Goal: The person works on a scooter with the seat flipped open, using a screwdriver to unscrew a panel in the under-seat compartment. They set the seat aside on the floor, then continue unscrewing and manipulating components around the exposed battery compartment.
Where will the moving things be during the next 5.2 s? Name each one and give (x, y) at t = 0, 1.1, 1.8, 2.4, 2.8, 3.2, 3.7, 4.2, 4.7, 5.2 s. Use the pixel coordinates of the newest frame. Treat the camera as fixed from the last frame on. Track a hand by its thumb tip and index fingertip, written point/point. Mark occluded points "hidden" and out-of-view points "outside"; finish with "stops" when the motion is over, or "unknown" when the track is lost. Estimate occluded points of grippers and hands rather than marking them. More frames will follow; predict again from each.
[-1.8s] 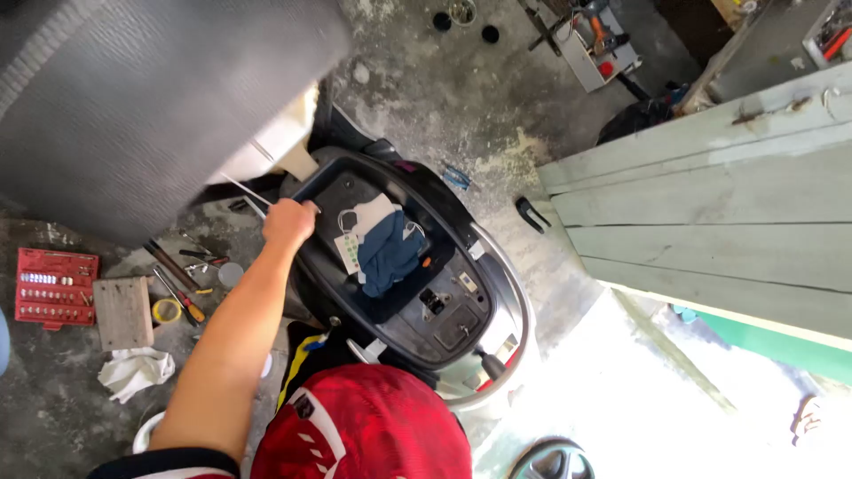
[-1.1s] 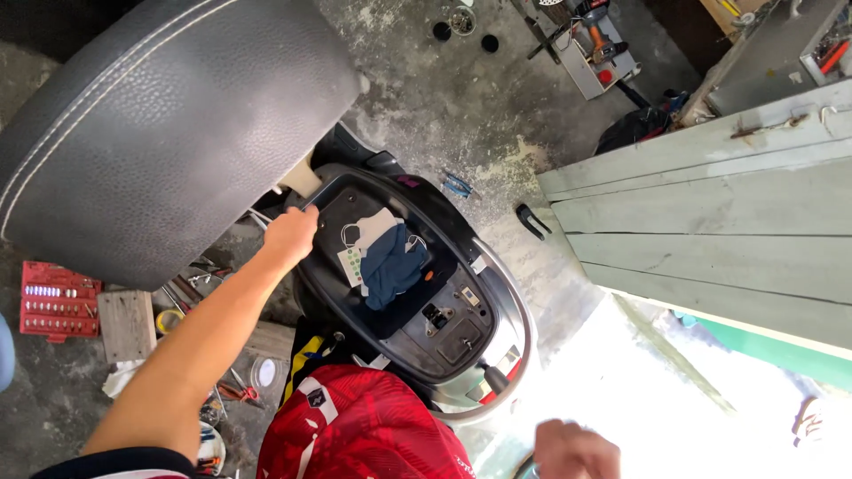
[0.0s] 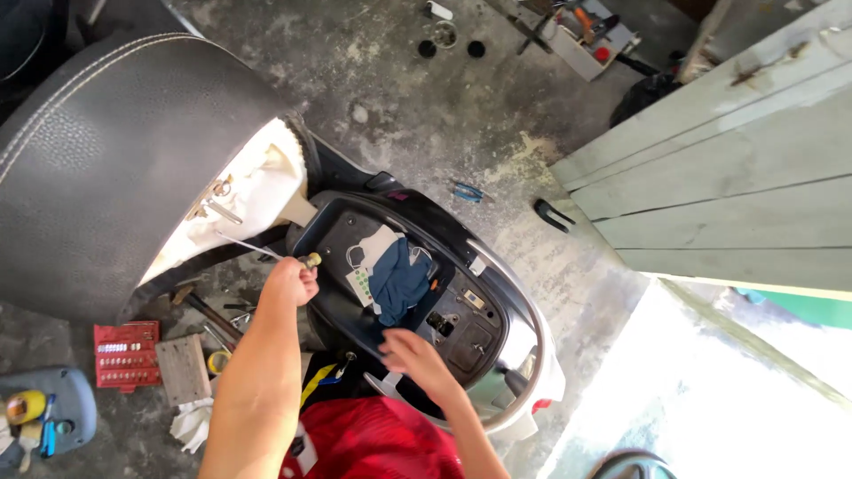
left hand: (306, 267)/(309, 269) (291, 257)/(282, 268) (288, 255)/(278, 273) (303, 259)/(282, 269) (317, 264)/(301, 256) (310, 255)/(287, 266) (302, 255)/(283, 266) (308, 262)/(285, 271) (268, 278)/(289, 301) (309, 277)/(295, 265)
right hand: (393, 340)/(386, 337) (309, 260)/(290, 263) (299, 262)/(285, 261) (308, 259)/(296, 258) (309, 264)/(305, 269) (316, 257)/(304, 254) (312, 257)/(301, 259) (319, 265)/(324, 261) (321, 263)/(322, 252) (317, 263)/(318, 259)

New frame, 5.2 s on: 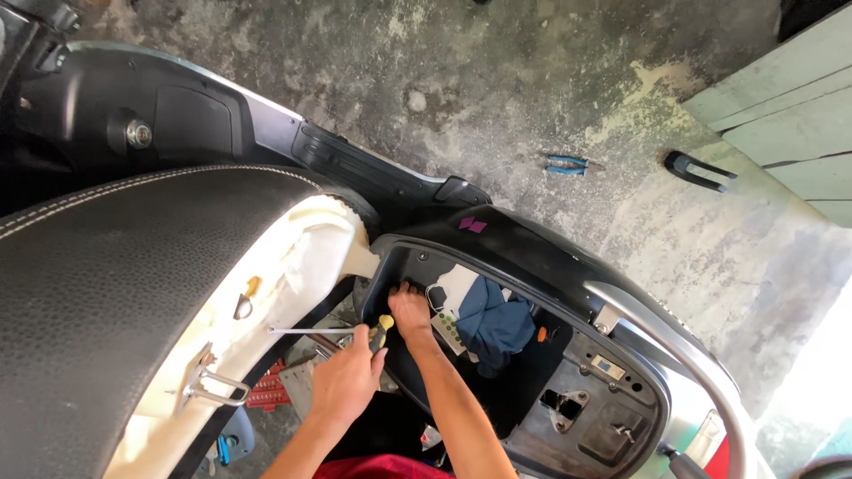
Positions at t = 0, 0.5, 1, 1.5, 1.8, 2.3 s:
yellow and black screwdriver: (383, 325) (384, 335) (385, 362) (377, 436) outside outside
black scooter seat with white underside: (160, 326) (160, 326) (160, 326) (160, 326) (160, 326) (243, 336)
left hand: (382, 353)/(366, 338) (371, 342)/(352, 348) (359, 374)/(349, 370) (322, 401)/(337, 402) outside outside
right hand: (401, 298)/(400, 292) (408, 311)/(403, 296) (437, 306)/(442, 294) (500, 401)/(499, 387) (678, 448)/(680, 431) (672, 473)/(673, 449)

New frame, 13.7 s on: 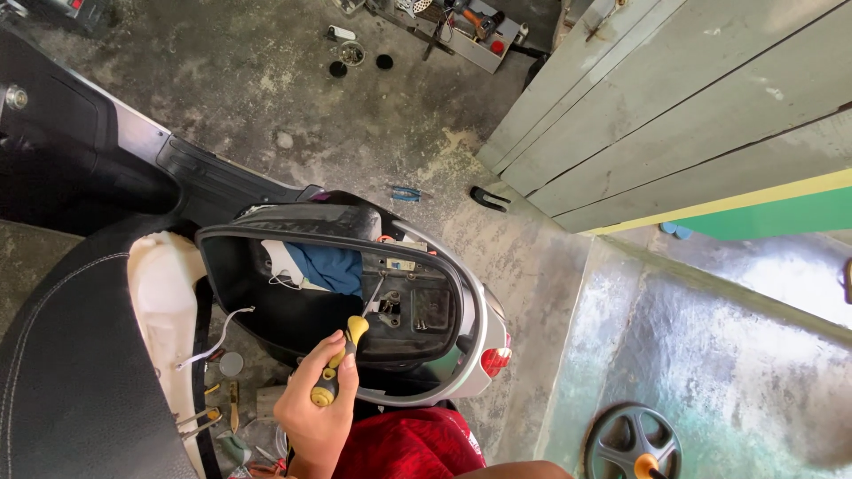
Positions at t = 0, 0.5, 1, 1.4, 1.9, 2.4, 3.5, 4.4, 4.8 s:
yellow and black screwdriver: (354, 331) (355, 333) (368, 330) (371, 323) (365, 324) (369, 326) (368, 327) (391, 328) (392, 329)
black plastic storage tub: (335, 290) (335, 290) (335, 290) (333, 277) (330, 278) (325, 276) (325, 280) (347, 285) (355, 282)
left hand: (348, 358)/(335, 342) (349, 359)/(337, 344) (372, 365)/(346, 342) (383, 354)/(357, 337) (361, 342)/(339, 350) (385, 381)/(341, 334) (375, 372)/(341, 359) (404, 359)/(373, 350) (405, 358)/(374, 341)

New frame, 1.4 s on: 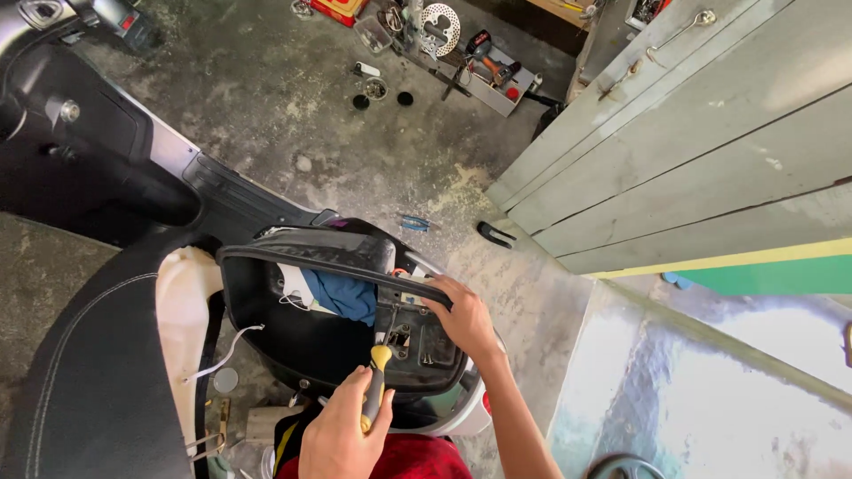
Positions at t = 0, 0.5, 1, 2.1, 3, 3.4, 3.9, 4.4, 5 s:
yellow and black screwdriver: (379, 359) (372, 359) (376, 362) (375, 362) (396, 364) (398, 367) (402, 362) (400, 365) (392, 363)
black plastic storage tub: (343, 309) (341, 311) (337, 308) (337, 312) (356, 318) (364, 315) stops
left hand: (388, 392)/(366, 372) (367, 378)/(345, 384) (387, 419)/(348, 368) (378, 409)/(345, 393) (407, 398)/(377, 386) (408, 397)/(379, 377) (412, 389)/(388, 375) (406, 406)/(380, 375) (397, 397)/(370, 389)
right hand: (425, 301)/(429, 284) (418, 310)/(426, 283) (386, 328)/(396, 317) (386, 328)/(400, 293) (411, 302)/(405, 279) (416, 302)/(412, 279) (419, 302)/(415, 281) (417, 301)/(413, 272) (413, 298)/(413, 271)

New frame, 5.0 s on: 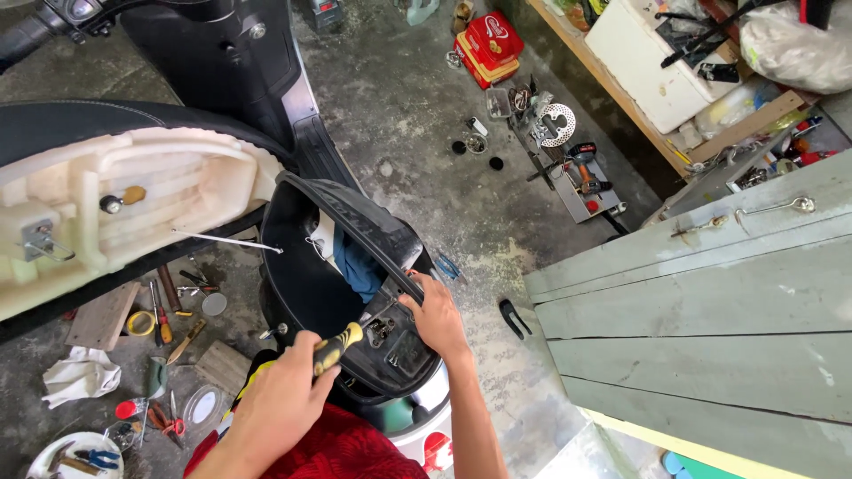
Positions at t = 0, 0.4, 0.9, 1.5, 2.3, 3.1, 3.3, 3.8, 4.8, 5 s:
left hand: (334, 367)/(316, 346) (341, 358)/(320, 348) (330, 360)/(303, 355) (336, 373)/(305, 362) (328, 355)/(300, 360) (320, 353)/(298, 367) (336, 371)/(301, 357) (329, 365)/(299, 369) (324, 358)/(300, 375) (331, 373)/(301, 364)
right hand: (401, 297)/(414, 275) (402, 293)/(414, 271) (402, 293)/(414, 270) (388, 309)/(414, 272) (390, 308)/(416, 271) (390, 313)/(415, 274) (398, 299)/(416, 274) (426, 280)/(417, 275) stops

